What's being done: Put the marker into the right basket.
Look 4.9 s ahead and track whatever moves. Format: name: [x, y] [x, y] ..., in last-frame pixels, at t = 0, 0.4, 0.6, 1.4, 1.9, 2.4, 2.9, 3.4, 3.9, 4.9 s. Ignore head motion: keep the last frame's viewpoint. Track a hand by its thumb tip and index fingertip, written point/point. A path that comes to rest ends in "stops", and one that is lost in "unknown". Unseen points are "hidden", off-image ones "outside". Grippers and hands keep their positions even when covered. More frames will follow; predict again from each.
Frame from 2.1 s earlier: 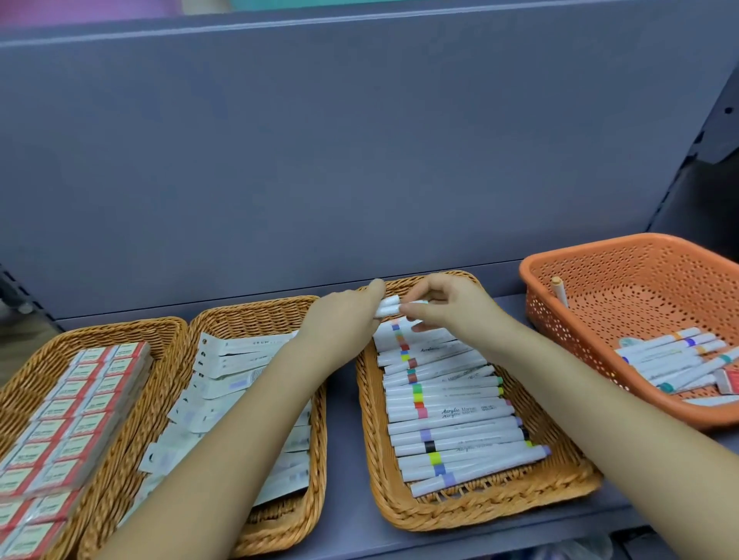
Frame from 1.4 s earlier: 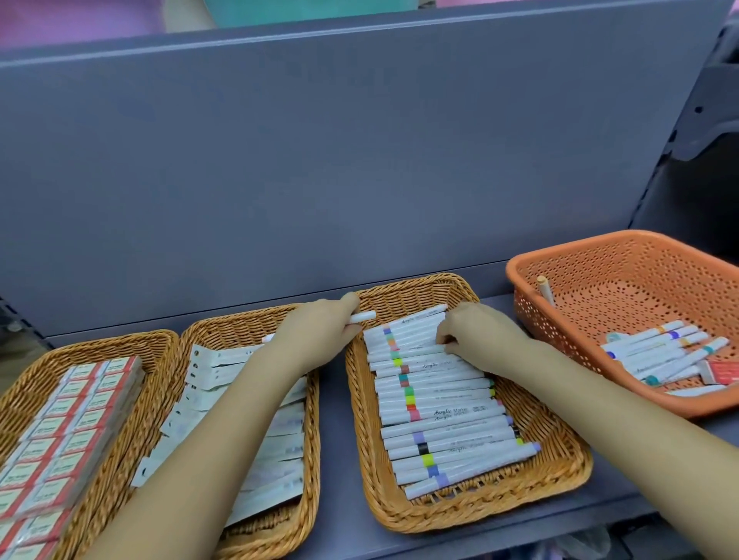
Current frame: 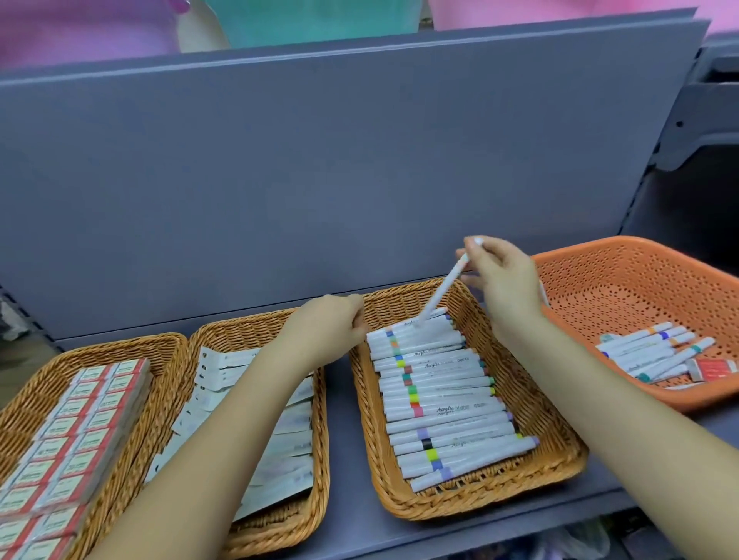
white marker with pale band: [450, 278] [398, 341] [399, 338] hidden hidden hidden hidden hidden hidden hidden
white marker with orange band: hidden hidden hidden hidden hidden hidden hidden [636, 303] [630, 265] [373, 334]
white marker with yellow band: hidden hidden hidden hidden hidden hidden hidden hidden [581, 263] [326, 339]
left hand: [364, 317]/[357, 321] [350, 317]/[341, 321] [362, 313]/[358, 314] [543, 277]/[522, 267] [635, 291]/[623, 288] [653, 312]/[616, 317] [651, 364]/[621, 351] [640, 316]/[641, 314] [615, 260]/[611, 258] [365, 331]/[355, 324]
right hand: [468, 241]/[461, 241] [406, 334]/[387, 326] [407, 336]/[392, 327] [612, 277]/[593, 271] [651, 284]/[628, 280] [651, 294]/[627, 287] [654, 294]/[629, 290] [670, 260]/[647, 260] [678, 244]/[653, 247] [420, 312]/[406, 315]

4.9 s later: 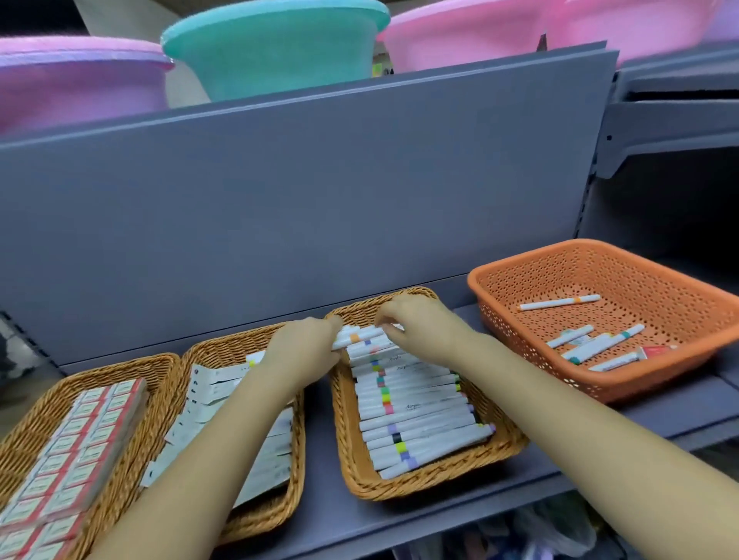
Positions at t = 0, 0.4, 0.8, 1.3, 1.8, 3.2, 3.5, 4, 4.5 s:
white marker with orange band: [346, 341] [328, 355] [351, 341] [370, 308] [392, 281] [384, 338] stops
white marker with purple band: hidden hidden hidden hidden [336, 330] [377, 319] [395, 305] [376, 322] [384, 341]
white marker with yellow band: [305, 348] [293, 363] [297, 360] hidden hidden [306, 342] [304, 349] [305, 348] [312, 350]
left hand: [340, 338]/[331, 333] [334, 349]/[325, 343] [338, 353]/[329, 349] [356, 335]/[344, 329] [344, 338]/[334, 336] [345, 332]/[336, 325] [341, 333]/[331, 327] [343, 332]/[332, 327] [349, 336]/[336, 334]
right hand: [387, 318]/[376, 321] [350, 343]/[352, 335] [379, 331]/[376, 327] [371, 313]/[365, 311] [403, 280]/[394, 278] [399, 311]/[397, 311] [415, 291]/[410, 285] [362, 321]/[366, 323] [349, 332]/[348, 327]

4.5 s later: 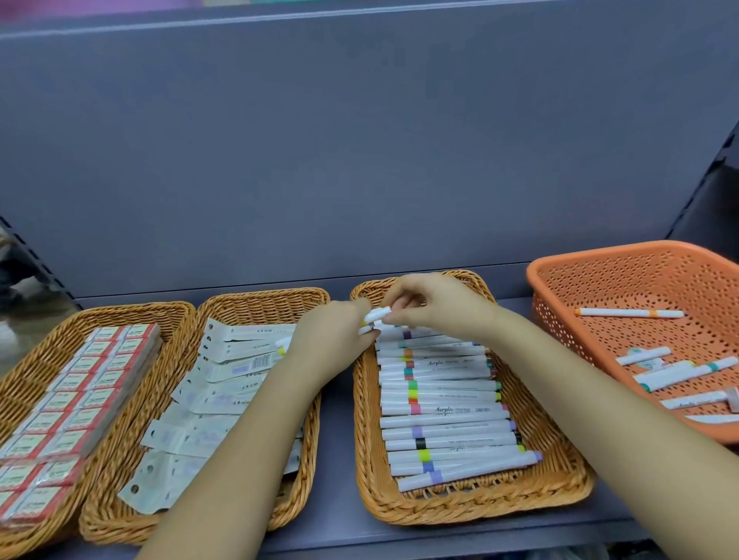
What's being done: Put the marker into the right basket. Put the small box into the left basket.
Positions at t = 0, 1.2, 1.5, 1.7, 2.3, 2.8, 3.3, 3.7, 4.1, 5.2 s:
white marker with yellow band: [337, 331] [444, 289] [411, 313] [401, 323] [439, 313] stops
white marker with tan band: hidden [329, 327] [323, 326] [327, 329] [372, 317] [410, 288] [415, 340] hidden hidden hidden
white marker with colored band: hidden hidden hidden hidden hidden [374, 322] [360, 318] [380, 326] [390, 316] [422, 352]
left hand: [379, 317]/[364, 312] [377, 314]/[364, 309] [371, 312]/[359, 310] [373, 313]/[361, 311] [383, 318]/[369, 316] [391, 314]/[377, 311] [377, 314]/[366, 311] [397, 325]/[384, 299] [397, 325]/[380, 320] [373, 324]/[360, 325]
right hand: [381, 315]/[380, 308] [436, 251]/[426, 240] [395, 312]/[388, 298] [394, 321]/[384, 314] [407, 304]/[402, 302] [417, 283]/[409, 278] [410, 334]/[403, 324] [379, 312]/[373, 313] [407, 301]/[403, 301] [436, 344]/[431, 339]

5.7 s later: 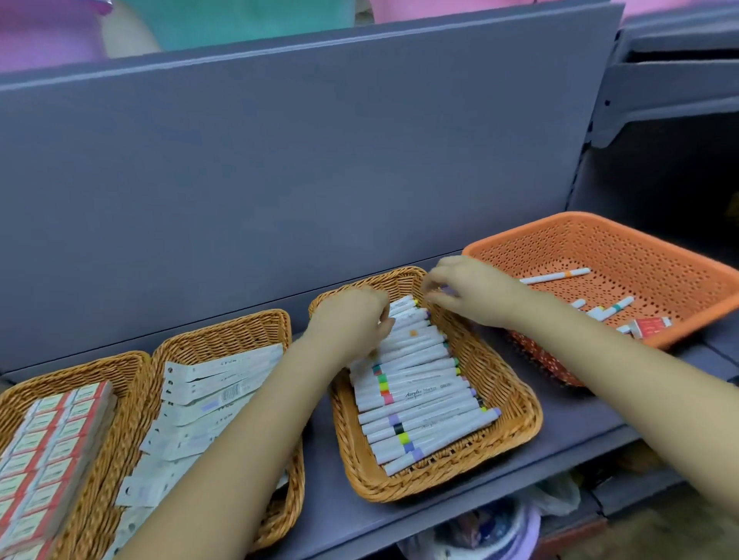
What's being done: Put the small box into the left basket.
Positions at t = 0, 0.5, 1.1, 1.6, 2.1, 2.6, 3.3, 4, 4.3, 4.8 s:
small red and white eraser box: hidden hidden hidden hidden [526, 308] [580, 220] [554, 238] [498, 291] [394, 339] [221, 401]
small red and white eraser box: [648, 328] [648, 328] [648, 328] [629, 309] [611, 291] [619, 217] [618, 217] [543, 278] [456, 335] [271, 380]
left hand: [394, 307]/[384, 309] [530, 270]/[515, 263] [532, 298]/[518, 286] unknown
right hand: [424, 289]/[418, 285] [564, 276]/[555, 265] [630, 327]/[625, 318] unknown

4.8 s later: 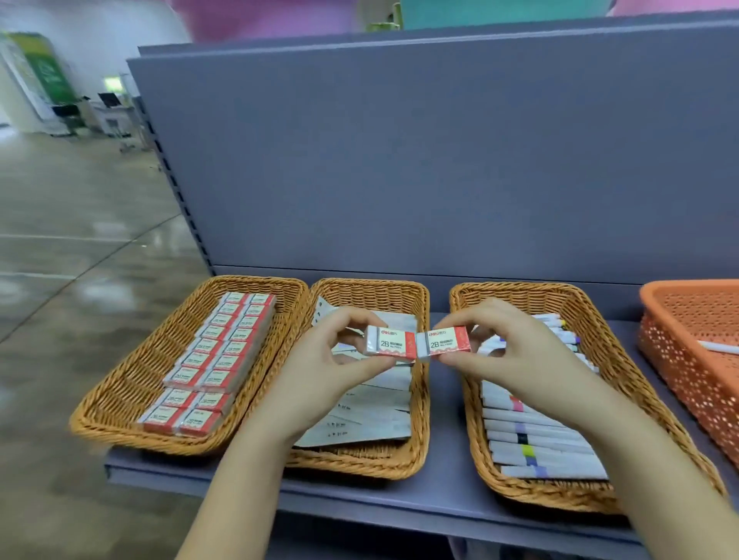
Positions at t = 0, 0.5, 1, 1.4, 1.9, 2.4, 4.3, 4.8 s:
small red and white eraser box: [391, 342] [226, 323] [38, 360] [48, 389] [58, 383] hidden hidden hidden
small red and white eraser box: [443, 341] [323, 327] [161, 357] [158, 393] [161, 392] hidden hidden hidden
left hand: [396, 356]/[389, 328] [294, 344]/[284, 322] [173, 378]/[172, 354] [172, 398]/[182, 371] [173, 395]/[179, 377] [287, 321]/[292, 307] unknown
right hand: [435, 354]/[429, 331] [327, 337]/[327, 320] [195, 364]/[204, 344] [184, 395]/[206, 366] [186, 397]/[204, 374] [303, 323]/[316, 307] unknown

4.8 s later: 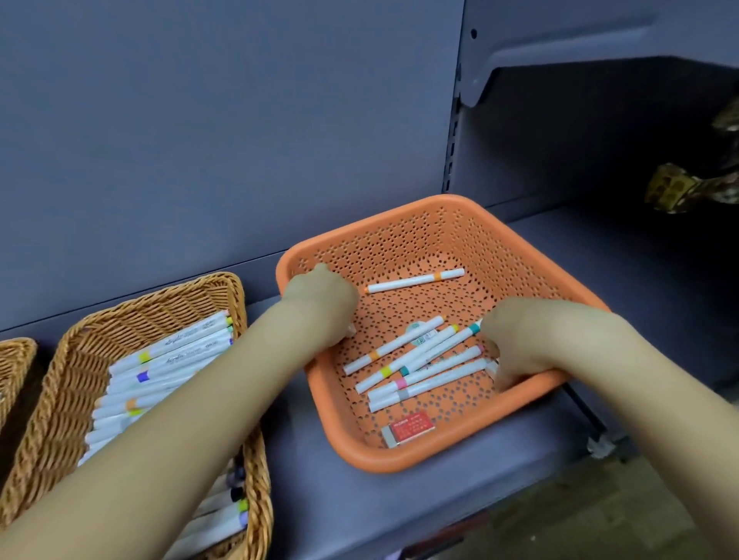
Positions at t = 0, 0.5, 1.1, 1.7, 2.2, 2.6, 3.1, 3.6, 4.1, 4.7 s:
small red and white eraser box: hidden [364, 305] [288, 294] [228, 353] [127, 441] outside outside outside outside outside
small red and white eraser box: [478, 344] [430, 292] [355, 302] [288, 351] [214, 414] outside outside outside outside outside

